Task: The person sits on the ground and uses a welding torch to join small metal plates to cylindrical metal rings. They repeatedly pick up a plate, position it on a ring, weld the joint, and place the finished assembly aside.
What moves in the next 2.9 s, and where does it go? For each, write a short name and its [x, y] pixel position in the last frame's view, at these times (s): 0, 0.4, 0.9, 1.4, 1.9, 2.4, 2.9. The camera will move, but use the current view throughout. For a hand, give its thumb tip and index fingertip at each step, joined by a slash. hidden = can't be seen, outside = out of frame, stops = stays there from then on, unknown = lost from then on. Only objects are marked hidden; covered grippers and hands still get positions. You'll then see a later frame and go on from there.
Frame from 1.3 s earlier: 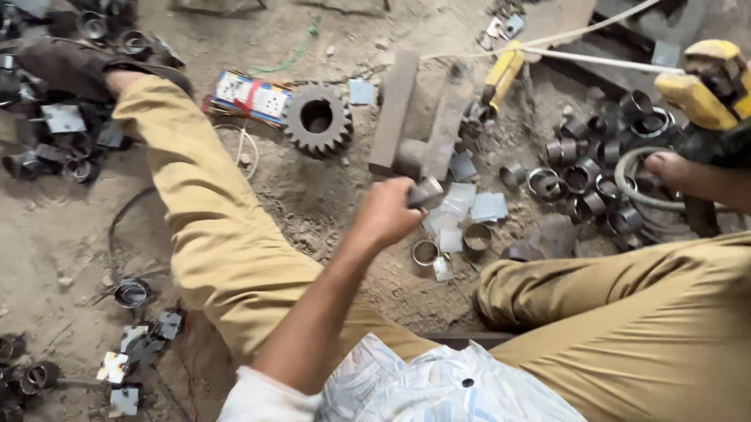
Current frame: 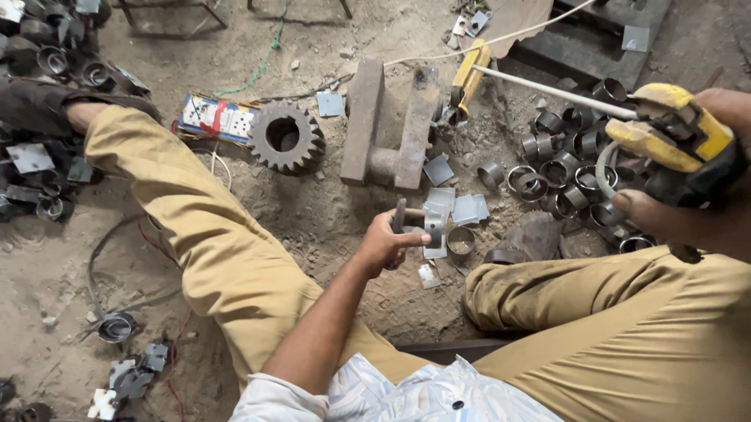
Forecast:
yellow and black welding electrode holder: [675, 138] [672, 147] [659, 164] stops
cylindrical metal ring: [431, 237] [433, 207] [437, 163] [424, 163] stops
small dark flat plate: [399, 216] [398, 199] [399, 171] [392, 165] [397, 174] [399, 178] [385, 171]
left hand: [429, 241]/[425, 218] [431, 217]/[425, 191] [443, 181]/[419, 144] [423, 170]/[408, 153] [419, 176]/[407, 172] [418, 182]/[409, 179] [407, 175]/[401, 171]
right hand: [623, 205]/[634, 146] [630, 204]/[634, 156] [615, 207]/[633, 167] stops

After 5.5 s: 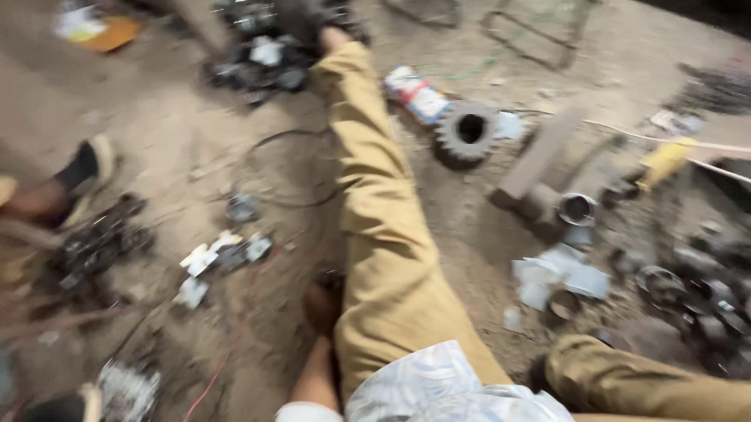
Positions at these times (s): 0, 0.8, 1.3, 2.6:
yellow and black welding electrode holder: hidden [509, 303] [503, 304] [527, 301]
small dark flat plate: hidden [383, 164] [514, 205] [562, 204]
thin brown metal rod: hidden [448, 175] [547, 234] [592, 238]
left hand: [344, 282]/[332, 288] [432, 168]/[414, 171] [546, 217]/[539, 213] [574, 215]/[564, 205]
right hand: [676, 324]/[711, 302] [510, 317]/[515, 294] [517, 306]/[519, 282] [606, 258]/[612, 254]

